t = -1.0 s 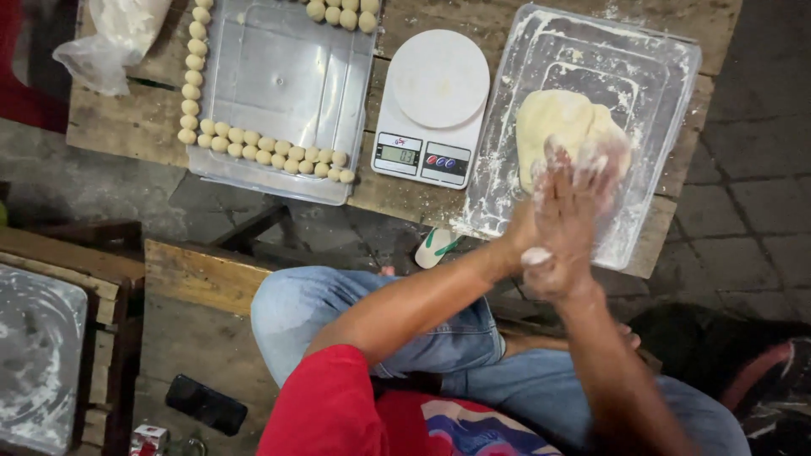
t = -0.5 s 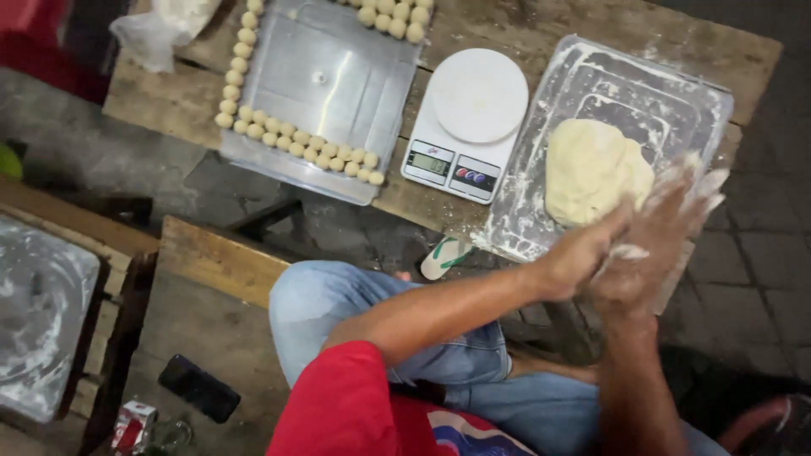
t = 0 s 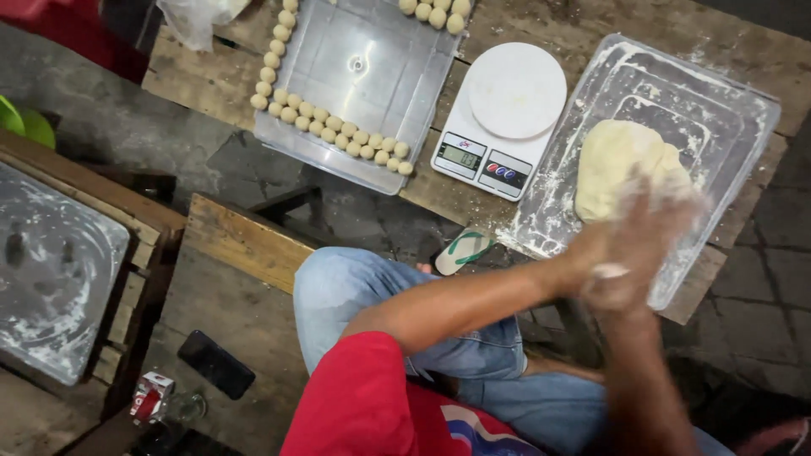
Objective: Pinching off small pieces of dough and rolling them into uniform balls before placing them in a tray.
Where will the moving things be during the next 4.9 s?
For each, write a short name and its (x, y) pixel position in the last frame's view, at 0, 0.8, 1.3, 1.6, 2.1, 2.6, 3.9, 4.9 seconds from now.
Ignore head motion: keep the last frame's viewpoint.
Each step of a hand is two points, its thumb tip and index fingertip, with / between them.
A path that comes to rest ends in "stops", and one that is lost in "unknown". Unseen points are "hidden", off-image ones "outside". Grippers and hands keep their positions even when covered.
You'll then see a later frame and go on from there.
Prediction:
small dough ball: hidden (637, 247) (630, 231) (575, 216) (491, 194) (418, 174) hidden hidden
large lump of dough: (629, 167) (629, 167) (629, 167) (629, 167) (629, 167) (629, 167) (629, 167) (620, 182)
left hand: (641, 234)/(642, 239) (643, 197)/(661, 196) (598, 185)/(612, 136) (589, 251)/(611, 224) (476, 182)/(497, 161) (403, 155)/(421, 147) (393, 147)/(386, 132) (388, 136)/(389, 125)
right hand: (600, 272)/(625, 206) (654, 245)/(677, 183) (665, 214)/(643, 201) (647, 207)/(589, 199) (663, 208)/(588, 186) (658, 208)/(591, 197) (627, 208)/(608, 204) (669, 209)/(660, 197)

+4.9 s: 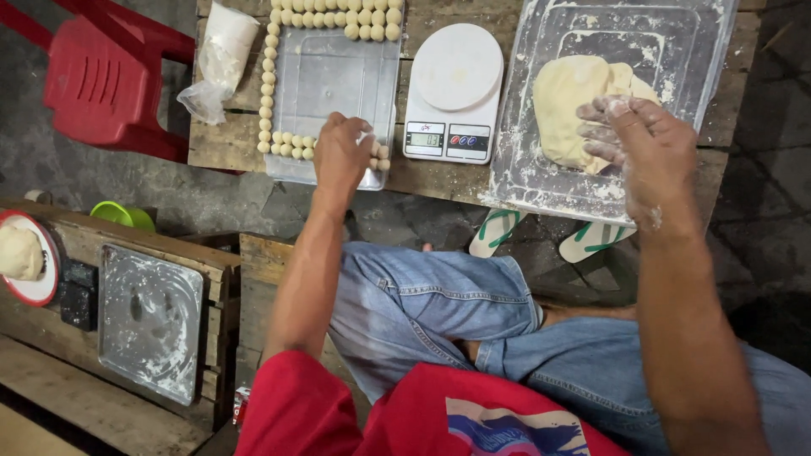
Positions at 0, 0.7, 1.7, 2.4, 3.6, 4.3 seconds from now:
small piece of dough: hidden hidden hidden (660, 142) (666, 123) (600, 120)
left hand: (368, 141)/(367, 132) (380, 147)/(378, 142) (577, 156)/(591, 125) (583, 171)/(593, 131) (584, 146)/(581, 136) (588, 134)/(589, 121)
right hand: (613, 108)/(606, 102) (638, 123)/(645, 105) (613, 152)/(636, 141) (665, 141)/(686, 127) (670, 114)/(683, 102) (608, 127)/(626, 122)

